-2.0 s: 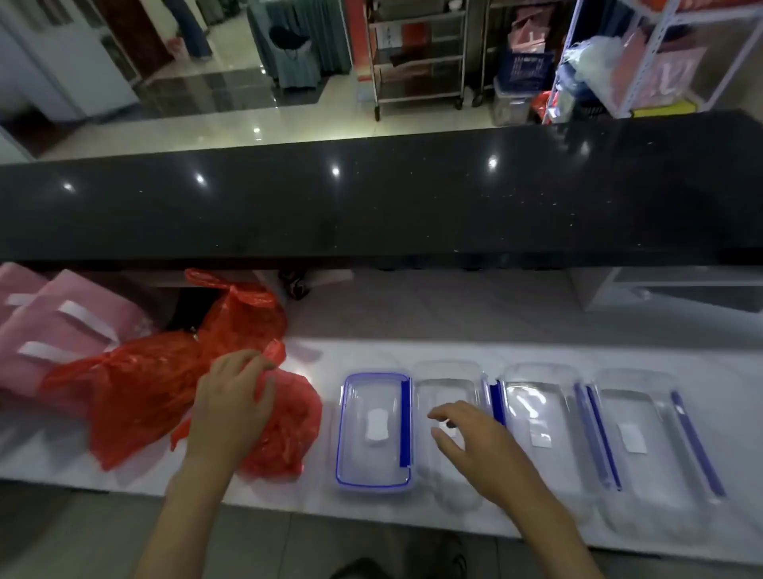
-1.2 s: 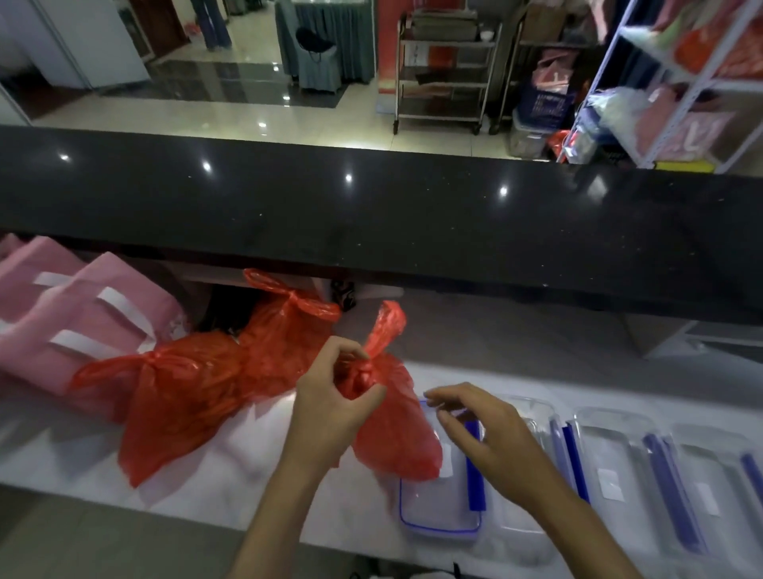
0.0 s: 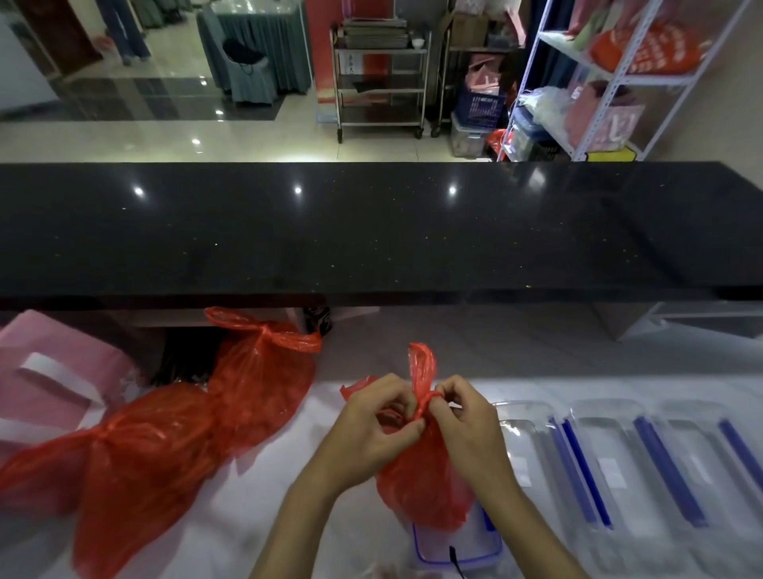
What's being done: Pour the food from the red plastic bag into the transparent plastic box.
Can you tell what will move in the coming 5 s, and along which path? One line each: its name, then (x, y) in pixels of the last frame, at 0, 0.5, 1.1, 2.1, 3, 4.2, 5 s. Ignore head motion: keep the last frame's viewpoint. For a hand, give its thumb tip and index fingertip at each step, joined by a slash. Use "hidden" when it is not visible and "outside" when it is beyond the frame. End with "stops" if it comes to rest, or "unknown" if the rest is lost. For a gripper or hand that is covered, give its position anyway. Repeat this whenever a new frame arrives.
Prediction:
red plastic bag: (423, 466) (443, 473) (453, 486) (435, 430) (428, 419) (566, 436) (564, 428)
left hand: (418, 419)/(408, 419) (441, 441)/(432, 442) (434, 468)/(455, 453) (363, 382)/(375, 387) (389, 408)/(392, 406) (501, 442)/(485, 410) (595, 500)/(590, 503)
right hand: (431, 401)/(433, 410) (454, 393)/(451, 424) (448, 467)/(447, 430) (499, 365)/(493, 378) (457, 457)/(452, 440) (611, 432)/(603, 429) (600, 501)/(585, 490)

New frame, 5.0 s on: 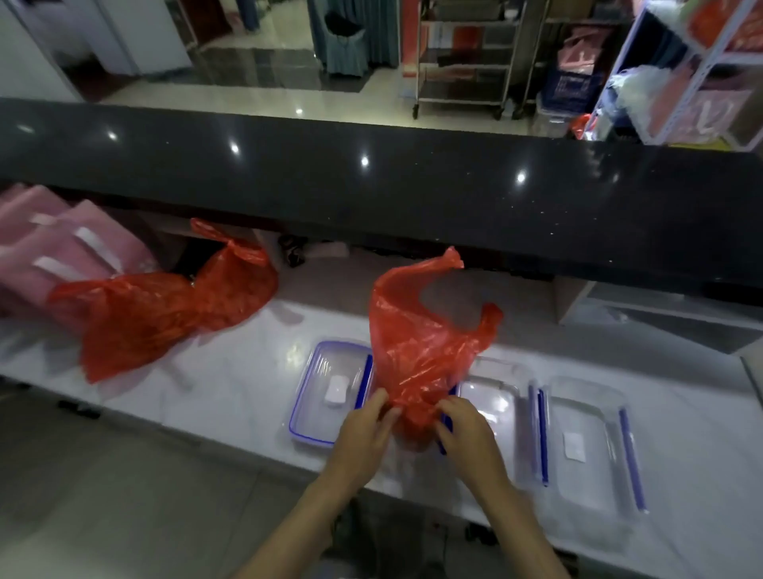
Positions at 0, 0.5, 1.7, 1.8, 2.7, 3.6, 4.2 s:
red plastic bag: (417, 356) (425, 372) (406, 347) (404, 349) (402, 347) (403, 348) (406, 342)
left hand: (402, 404)/(403, 408) (386, 411)/(399, 394) (371, 353)/(377, 356) (371, 353)/(369, 350) (403, 422)/(390, 353) (405, 376)/(407, 363) (375, 338)/(385, 331)
right hand: (432, 422)/(421, 409) (435, 385)/(436, 382) (432, 391)/(427, 394) (438, 387)/(432, 393) (441, 360)/(438, 367) (439, 359)/(432, 360) (440, 379)/(426, 364)

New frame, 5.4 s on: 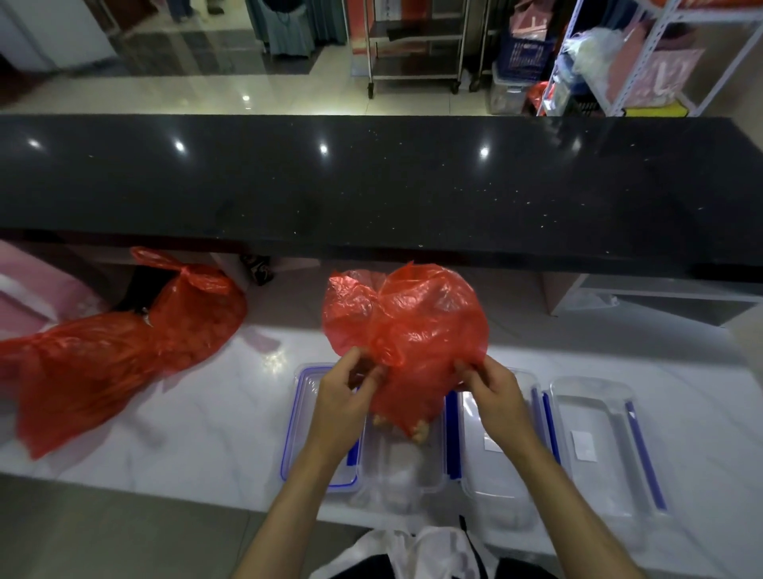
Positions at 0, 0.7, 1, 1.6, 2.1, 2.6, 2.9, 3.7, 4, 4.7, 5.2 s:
red plastic bag: (414, 338) (437, 353) (361, 375) (225, 347) (237, 360) (334, 319) (373, 298) (337, 305) stops
red plastic bag: (197, 310) (197, 310) (197, 310) (197, 310) (197, 310) (197, 310) (197, 310) (197, 310) (201, 319) (214, 375) (216, 387)
ginger pieces: (405, 430) (401, 406) stops
left hand: (384, 365)/(390, 357) (429, 401)/(380, 339) (334, 362)/(322, 341) (251, 325)/(262, 322) (268, 383)/(275, 344) (289, 336)/(307, 311) (322, 305)/(322, 291) (194, 315)/(189, 285) (177, 293)/(182, 271) (166, 339)/(175, 329) (179, 348)/(172, 345)
right hand: (459, 360)/(448, 358) (433, 398)/(421, 382) (409, 397)/(391, 369) (300, 364)/(281, 347) (321, 335)/(368, 304) (435, 324)/(441, 320) (462, 318)/(474, 311) (289, 385)/(283, 375) (262, 388)/(257, 380) (202, 330)/(202, 318) (206, 344)/(201, 342)

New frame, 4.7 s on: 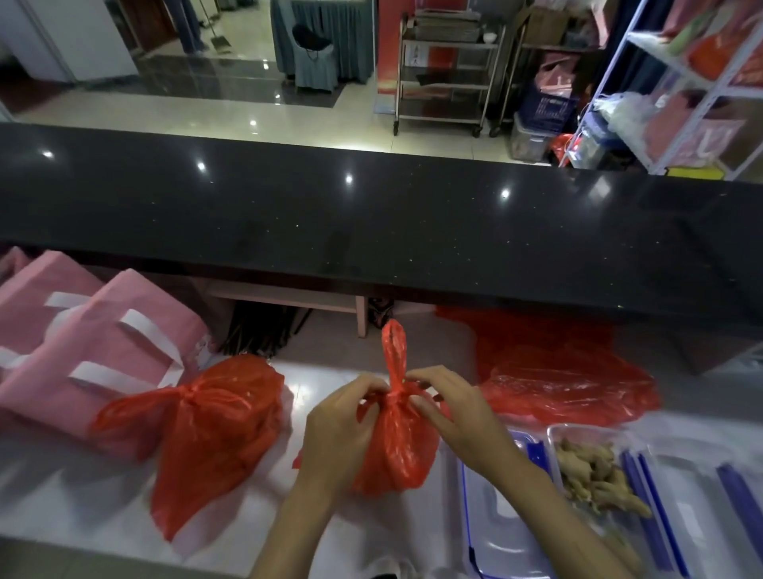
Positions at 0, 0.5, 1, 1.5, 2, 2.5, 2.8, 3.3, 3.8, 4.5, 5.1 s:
red plastic bag: (391, 442) (393, 455) (402, 460) (409, 467) (409, 468) (400, 457) (405, 445) (397, 432) (400, 447) (553, 430) outside
left hand: (375, 404)/(391, 395) (396, 417)/(387, 413) (408, 436)/(402, 428) (428, 446)/(433, 427) (432, 450)/(431, 395) (400, 414)/(396, 396) (382, 392)/(382, 399) (327, 375)/(347, 391) (446, 494)/(425, 421) (561, 414)/(565, 398) outside
right hand: (413, 395)/(404, 379) (405, 409)/(404, 407) (419, 415)/(422, 414) (449, 379)/(435, 401) (431, 443)/(418, 423) (448, 409)/(458, 397) (493, 380)/(490, 378) (509, 382)/(489, 388) (423, 433)/(427, 430) (668, 498)/(643, 469) outside

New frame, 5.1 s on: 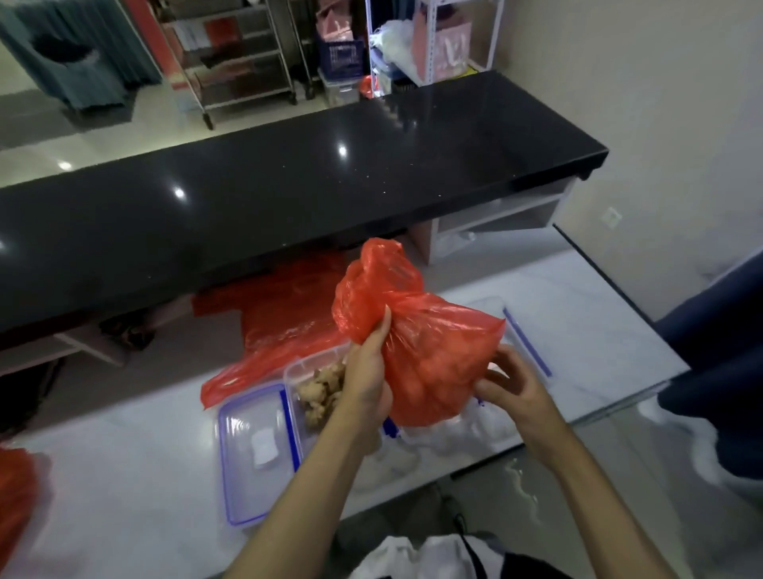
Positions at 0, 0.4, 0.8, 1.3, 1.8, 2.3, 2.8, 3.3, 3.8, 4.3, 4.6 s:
red plastic bag: (420, 346) (416, 363) (418, 365) (424, 356) (422, 356) (429, 350) (424, 347) (416, 340) (421, 337) (409, 352) (420, 334)
left hand: (395, 309)/(399, 310) (401, 328)/(397, 333) (424, 383)/(393, 361) (399, 363)/(405, 358) (416, 400)/(406, 370) (439, 377)/(418, 351) (407, 415)/(417, 360) (444, 401)/(433, 378) (424, 393)/(434, 380) (396, 409)/(401, 381) (400, 385)/(411, 372)
right hand: (472, 383)/(474, 351) (459, 363)/(466, 372) (464, 356)/(470, 360) (456, 349)/(462, 356) (451, 381)/(447, 375) (459, 355)/(462, 358) (464, 366)/(466, 371) (458, 357)/(462, 364) (466, 380)/(458, 372) (465, 351)/(462, 355) (463, 370)/(457, 360)

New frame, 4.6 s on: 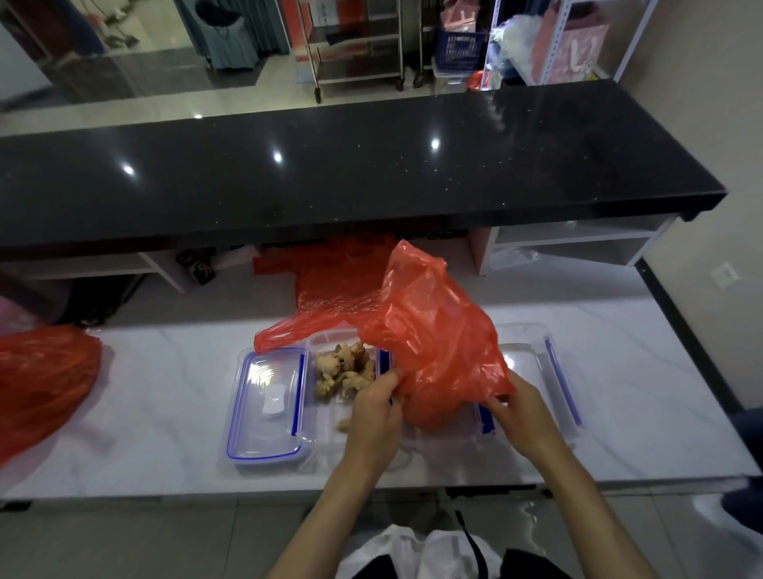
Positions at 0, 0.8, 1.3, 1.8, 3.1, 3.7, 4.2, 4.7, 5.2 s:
red plastic bag: (439, 338) (441, 336) (445, 340) (450, 320) (430, 304) (417, 344) (435, 362) (417, 347) (355, 276)
peeled garlic cloves: hidden hidden hidden (430, 435) (437, 418) stops
left hand: (404, 381)/(418, 373) (421, 382)/(434, 371) (452, 404)/(437, 367) (460, 383)/(438, 351) (461, 362)/(415, 308) (367, 330)/(342, 303) (437, 384)/(417, 347) (370, 376)/(389, 313) (277, 293)/(285, 253)
right hand: (473, 387)/(470, 375) (473, 384)/(468, 371) (469, 376)/(473, 357) (473, 352)/(469, 346) (451, 364)/(456, 313) (480, 386)/(503, 338) (429, 434)/(419, 407) (446, 325)/(459, 301) (429, 282)/(420, 277)

